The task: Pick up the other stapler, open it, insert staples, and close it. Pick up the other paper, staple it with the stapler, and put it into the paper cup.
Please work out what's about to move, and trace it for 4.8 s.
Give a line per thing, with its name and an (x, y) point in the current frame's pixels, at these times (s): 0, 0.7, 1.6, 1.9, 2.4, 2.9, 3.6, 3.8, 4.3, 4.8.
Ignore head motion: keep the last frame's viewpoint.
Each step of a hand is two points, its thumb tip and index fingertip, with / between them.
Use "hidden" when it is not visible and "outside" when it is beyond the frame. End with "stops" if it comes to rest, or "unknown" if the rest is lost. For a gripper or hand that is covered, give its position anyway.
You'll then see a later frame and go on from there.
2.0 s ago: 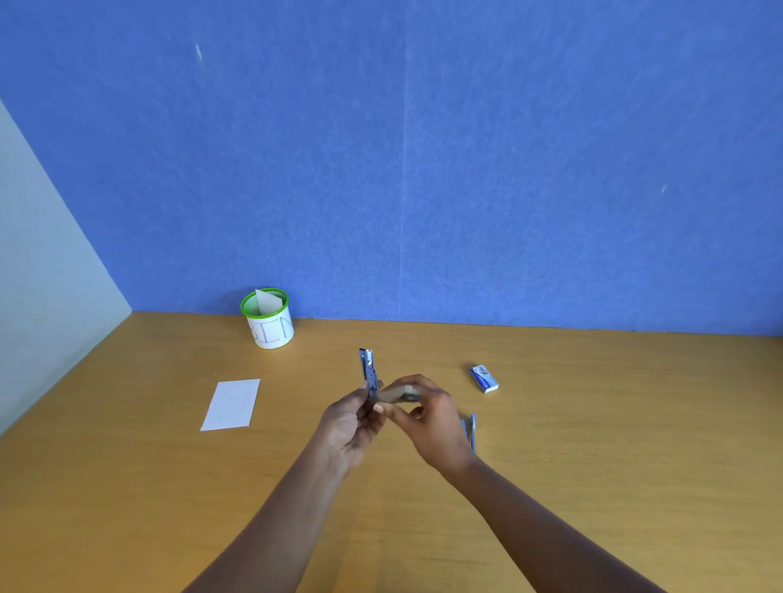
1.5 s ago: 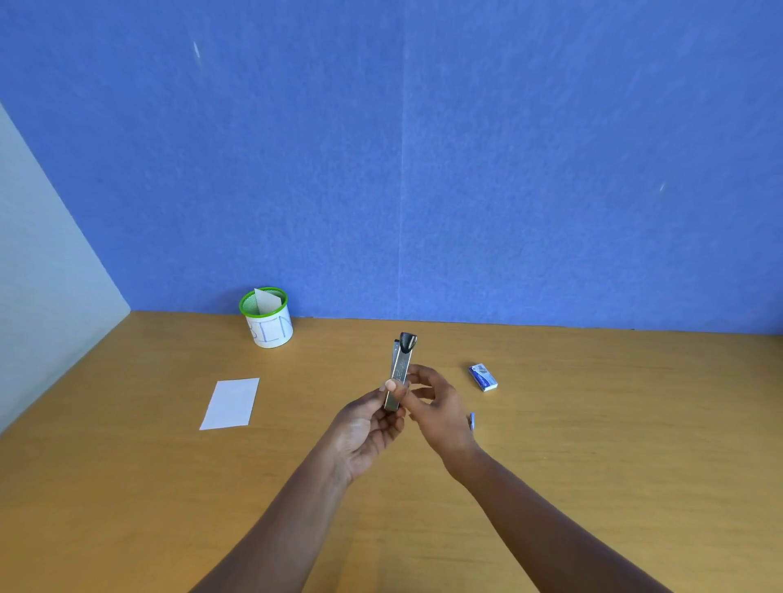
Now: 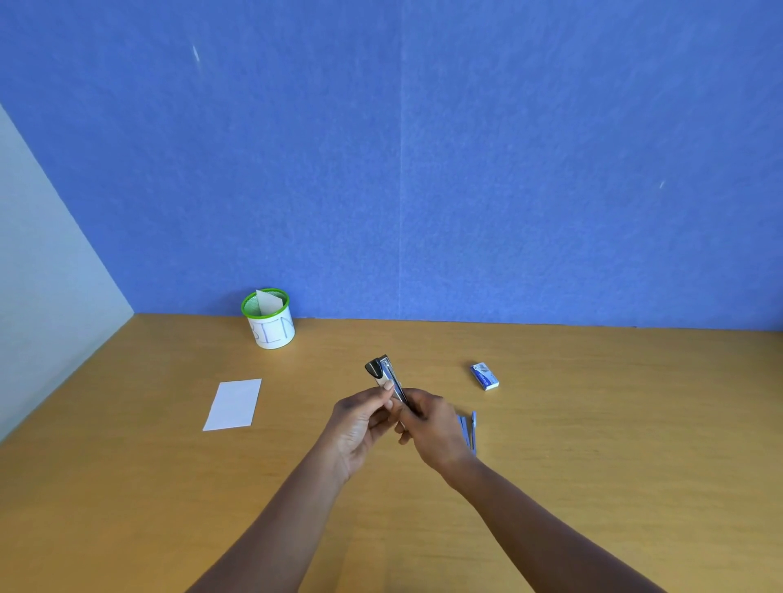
metal stapler with black tip: (393, 384) (393, 387) (395, 400) (391, 409) (379, 418) (378, 421) (396, 429) (405, 432) (423, 404) (440, 401)
white paper slip: (232, 405) (232, 405) (232, 405) (232, 405) (232, 402) (237, 403) (262, 393) (288, 383) (368, 376) (393, 367)
left hand: (394, 385)/(391, 406) (396, 387)/(399, 398) (315, 403)/(315, 402) (247, 411)/(244, 416) (245, 416)/(194, 412) (245, 422)/(198, 418) (266, 422)/(257, 416) (288, 412)/(288, 401) (359, 405)/(359, 387) (372, 375)/(362, 367)
right hand: (385, 398)/(390, 417) (384, 398)/(384, 411) (374, 386)/(378, 398) (369, 387)/(371, 398) (357, 399)/(361, 407) (355, 403)/(359, 411) (373, 405)/(377, 411) (383, 400)/(383, 413) (384, 390)/(393, 395) (396, 392)/(409, 392)

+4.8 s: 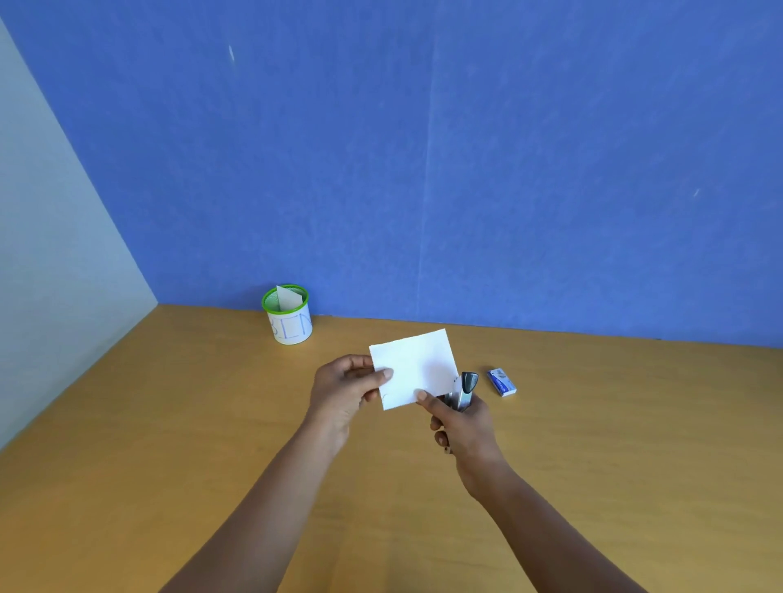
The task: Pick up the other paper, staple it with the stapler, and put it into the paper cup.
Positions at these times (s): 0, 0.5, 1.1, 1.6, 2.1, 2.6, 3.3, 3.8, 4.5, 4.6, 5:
metal stapler with black tip: (460, 405) (421, 424) (417, 411) (423, 405) (427, 400) (431, 400) stops
white paper slip: (415, 368) (395, 354) (394, 347) (410, 359) (419, 366) (423, 367) stops
left hand: (392, 375)/(382, 367) (375, 350)/(370, 348) (372, 345)/(369, 342) (389, 355)/(384, 349) (398, 365)/(396, 356) (401, 366)/(398, 360) (440, 372)/(430, 358) (440, 376)/(434, 362) (438, 372)/(434, 364) stops
right hand: (416, 393)/(428, 394) (409, 382)/(392, 396) (425, 365)/(392, 385) (418, 366)/(396, 382) (416, 366)/(407, 376) (417, 363)/(419, 379) (414, 370)/(410, 366) (414, 374)/(413, 373) (418, 370)/(411, 364) stops

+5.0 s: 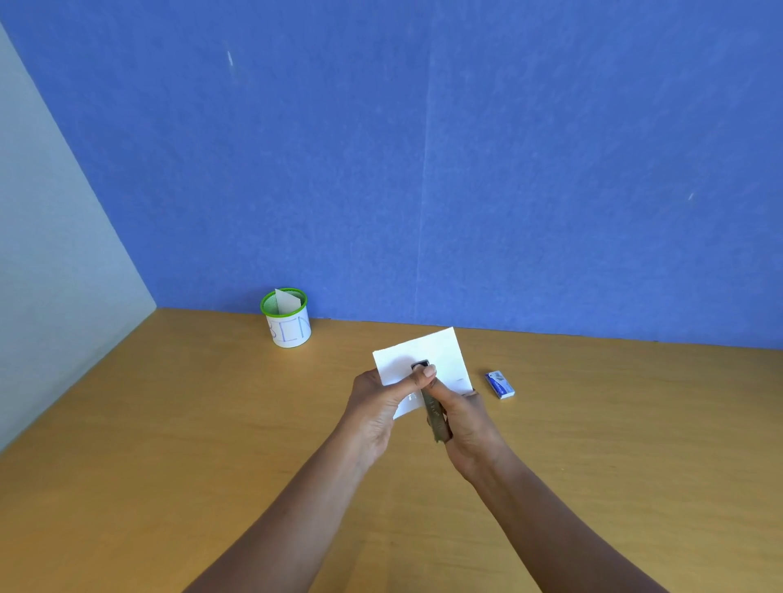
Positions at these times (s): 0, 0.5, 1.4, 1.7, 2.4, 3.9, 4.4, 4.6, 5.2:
metal stapler with black tip: (433, 402) (432, 399) (474, 432) (502, 426) (528, 447) (528, 454) stops
white paper slip: (423, 370) (410, 370) (400, 393) (401, 403) (404, 398) (483, 194) (490, 180) (490, 184) (433, 186)
left hand: (435, 371)/(430, 364) (400, 365)/(411, 362) (395, 406)/(395, 386) (396, 416)/(394, 394) (398, 412)/(395, 393) (463, 200)/(479, 165) (470, 188)/(486, 148) (469, 190)/(480, 149) (434, 204)/(455, 174)
right hand: (415, 376)/(406, 370) (426, 358)/(406, 379) (469, 399)/(456, 417) (499, 429)/(495, 425) (534, 455)/(538, 444) (491, 184)/(488, 172) (502, 170)/(509, 145) (492, 171)/(511, 147) (430, 203)/(432, 193)

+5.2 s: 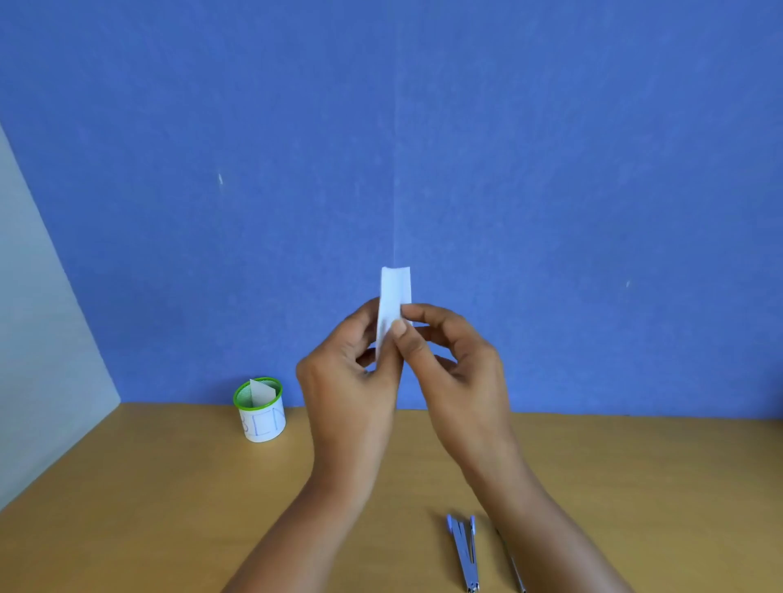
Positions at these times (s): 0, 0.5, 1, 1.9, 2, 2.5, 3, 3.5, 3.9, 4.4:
white paper slip: (394, 308) (437, 318) (435, 321) (434, 328) (433, 328) (399, 331) (382, 360) (349, 401) (313, 406) (260, 378)
left hand: (396, 321)/(411, 300) (434, 343)/(425, 302) (382, 330)/(382, 309) (382, 338)/(382, 318) (382, 338)/(381, 319) (358, 352)/(359, 340) (323, 358)/(344, 365) (275, 447)/(282, 446) (228, 474)/(232, 478) (227, 471)/(205, 456)
right hand: (392, 324)/(394, 313) (448, 318)/(430, 313) (437, 319)/(434, 311) (437, 323)/(436, 318) (438, 325)/(435, 320) (457, 327)/(427, 297) (416, 350)/(410, 349) (367, 386)/(365, 378) (329, 386)/(319, 381) (283, 358)/(263, 358)

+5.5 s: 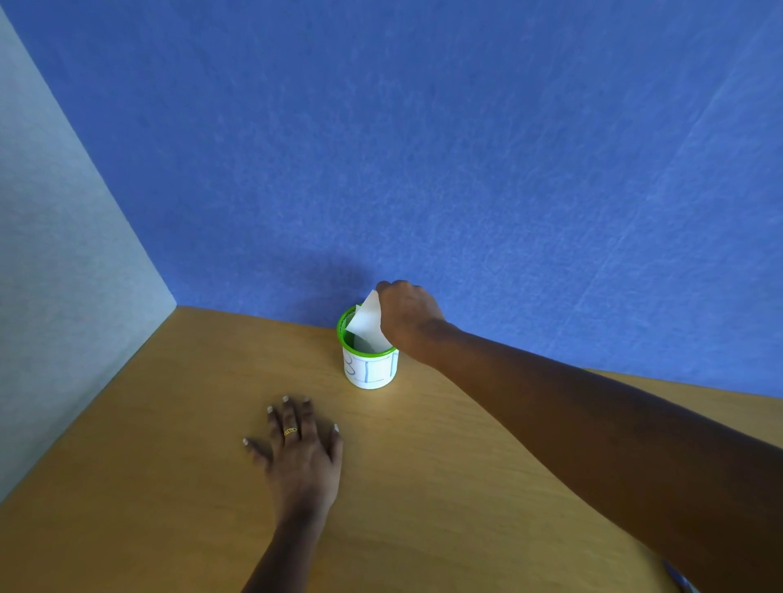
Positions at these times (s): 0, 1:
right hand: (393, 310)/(384, 293) (362, 341)/(369, 299)

